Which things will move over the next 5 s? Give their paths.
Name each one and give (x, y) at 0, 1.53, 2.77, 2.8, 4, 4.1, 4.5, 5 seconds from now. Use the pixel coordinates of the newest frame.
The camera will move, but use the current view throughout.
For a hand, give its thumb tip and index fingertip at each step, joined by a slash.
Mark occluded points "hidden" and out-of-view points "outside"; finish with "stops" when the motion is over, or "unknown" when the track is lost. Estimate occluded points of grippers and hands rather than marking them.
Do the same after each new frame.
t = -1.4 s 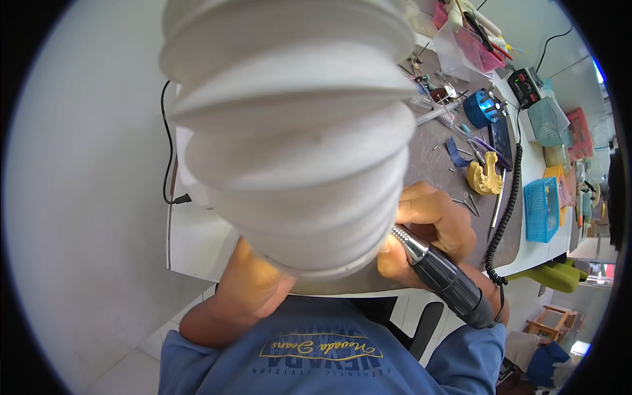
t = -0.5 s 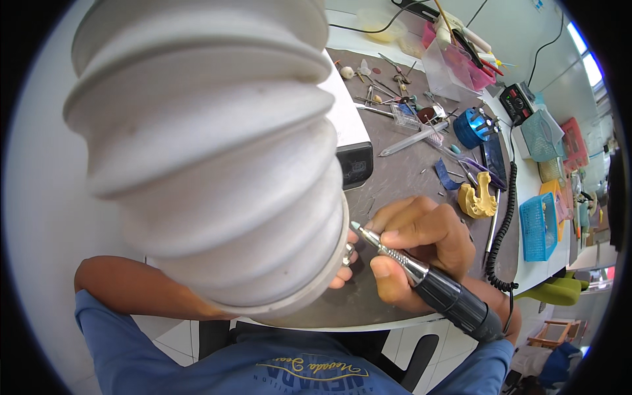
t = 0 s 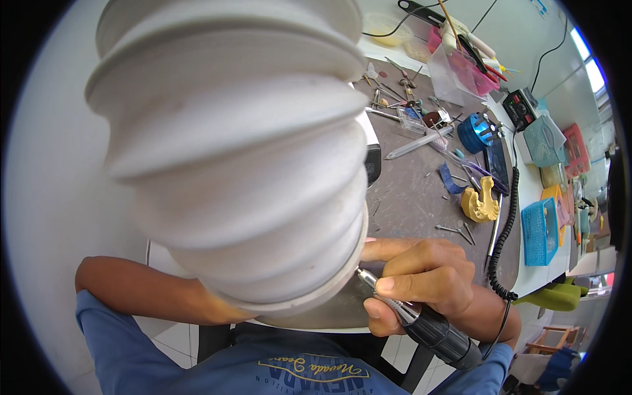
black and silver rotary handpiece: (427, 325) (425, 310) stops
right hand: (357, 299)/(382, 282) (351, 270)/(370, 255) (356, 266)/(372, 247) (356, 265)/(372, 246) (353, 276)/(372, 252) (354, 275)/(373, 252) (352, 276)/(366, 252) (361, 274)/(372, 254)

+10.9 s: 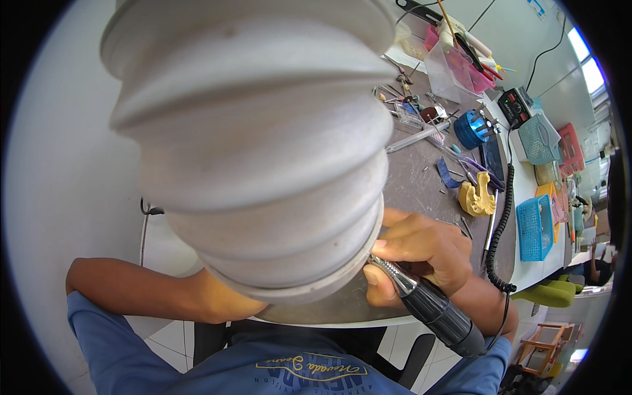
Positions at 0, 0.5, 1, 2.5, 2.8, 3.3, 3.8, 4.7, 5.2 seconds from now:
black and silver rotary handpiece: (429, 304) (427, 307) (430, 303) (442, 301) (440, 299) (451, 295) (429, 312) (426, 305) (423, 306)
green-tipped grinding bur: hidden hidden hidden hidden hidden (373, 239) (359, 260) hidden hidden
right hand: (354, 271)/(369, 244) (355, 273)/(367, 249) (358, 273)/(372, 241) (370, 280)/(378, 254) (367, 278)/(373, 253) (385, 276)/(397, 246) (366, 287)/(380, 271) (353, 267)/(368, 249) (359, 270)/(366, 240)

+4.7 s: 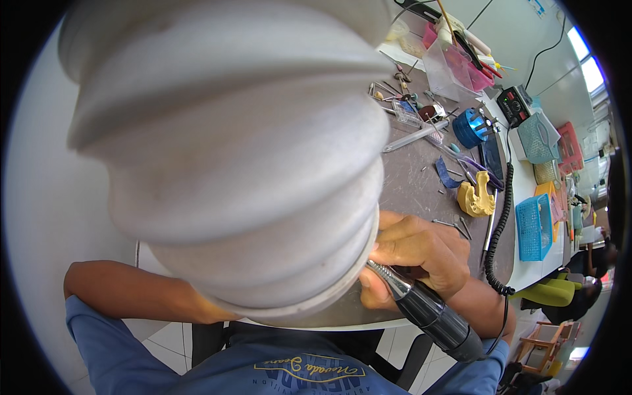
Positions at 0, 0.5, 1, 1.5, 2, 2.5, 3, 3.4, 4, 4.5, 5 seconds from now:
left hand: (322, 245)/(340, 233) (313, 246)/(329, 234) (308, 246)/(322, 233) (305, 252)/(318, 236) (301, 258)/(313, 243) (301, 259)/(313, 242) (301, 261)/(313, 245) (301, 263)/(311, 247) (302, 267)/(313, 251) (304, 267)/(313, 251) (303, 275)/(312, 259)
right hand: (351, 269)/(366, 252) (358, 272)/(364, 242) (359, 269)/(364, 244) (353, 273)/(367, 240) (356, 271)/(363, 244) (357, 268)/(364, 242) (356, 266)/(367, 238) (356, 273)/(365, 240) (352, 268)/(366, 241) (357, 267)/(372, 242) (372, 287)/(391, 270)

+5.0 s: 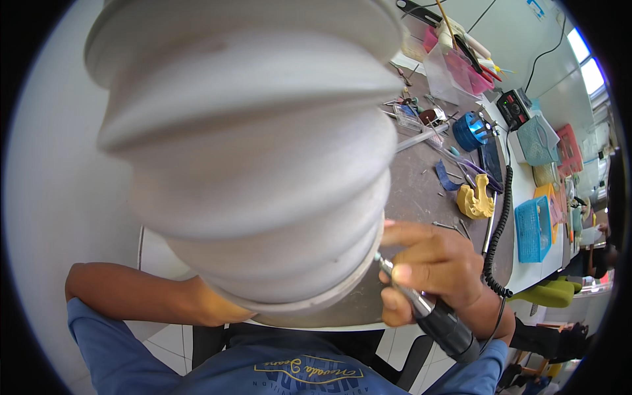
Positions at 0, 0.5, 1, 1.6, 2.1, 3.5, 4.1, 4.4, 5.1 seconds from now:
black and silver rotary handpiece: (433, 314) (429, 321) (425, 327) (434, 312) (457, 298) (493, 329) (449, 307) (446, 308) (442, 328)
small metal dental crown piece: hidden hidden hidden hidden (343, 265) (315, 240) stops
green-tipped grinding bur: (377, 257) hidden hidden hidden (384, 235) (541, 297) (466, 259) (460, 256) (464, 243)
left hand: (302, 278)/(311, 262) (298, 288)/(307, 273) (298, 287)/(306, 273) (301, 288)/(308, 272) (307, 283)/(317, 270) (460, 349)/(484, 318) (439, 345)/(447, 316) (437, 346)/(444, 315) (431, 358)/(440, 331)
right hand: (371, 290)/(390, 273) (363, 292)/(381, 276) (363, 300)/(377, 286) (367, 279)/(388, 257) (390, 272)/(409, 242) (478, 357)/(490, 317) (441, 323)/(457, 303) (456, 293)/(462, 276) (479, 246)/(480, 249)

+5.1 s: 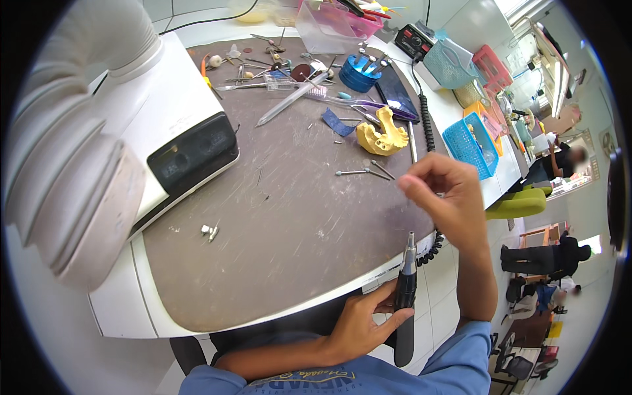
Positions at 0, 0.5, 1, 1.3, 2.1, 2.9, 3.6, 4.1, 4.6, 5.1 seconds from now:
black and silver rotary handpiece: (407, 276) (395, 273) (393, 282) (394, 288) (382, 273) (382, 273) (382, 274) (389, 276) (366, 286) (304, 281)
green-tipped grinding bur: (380, 182) (379, 172) (363, 193) stops
thin metal bur: (351, 119) (351, 119) (351, 119) (343, 118) (396, 194) (393, 207) (387, 202) (399, 191) hidden hidden
left hand: (408, 311)/(406, 280) (402, 312)/(399, 279) (399, 313)/(396, 278) (396, 317)/(394, 293) (392, 309)/(390, 276) (392, 309)/(389, 275) (393, 309)/(391, 277) (396, 310)/(395, 278) (393, 332)/(394, 301) (328, 338)/(328, 292)
right hand: (403, 179)/(407, 183) (381, 184)/(382, 178) (369, 116)/(368, 115) (362, 116)/(363, 116) (400, 201)/(386, 174) (394, 213)/(382, 174) (394, 216)/(391, 200) (400, 195)/(395, 164) (308, 117)/(293, 102) (298, 93)/(279, 80)

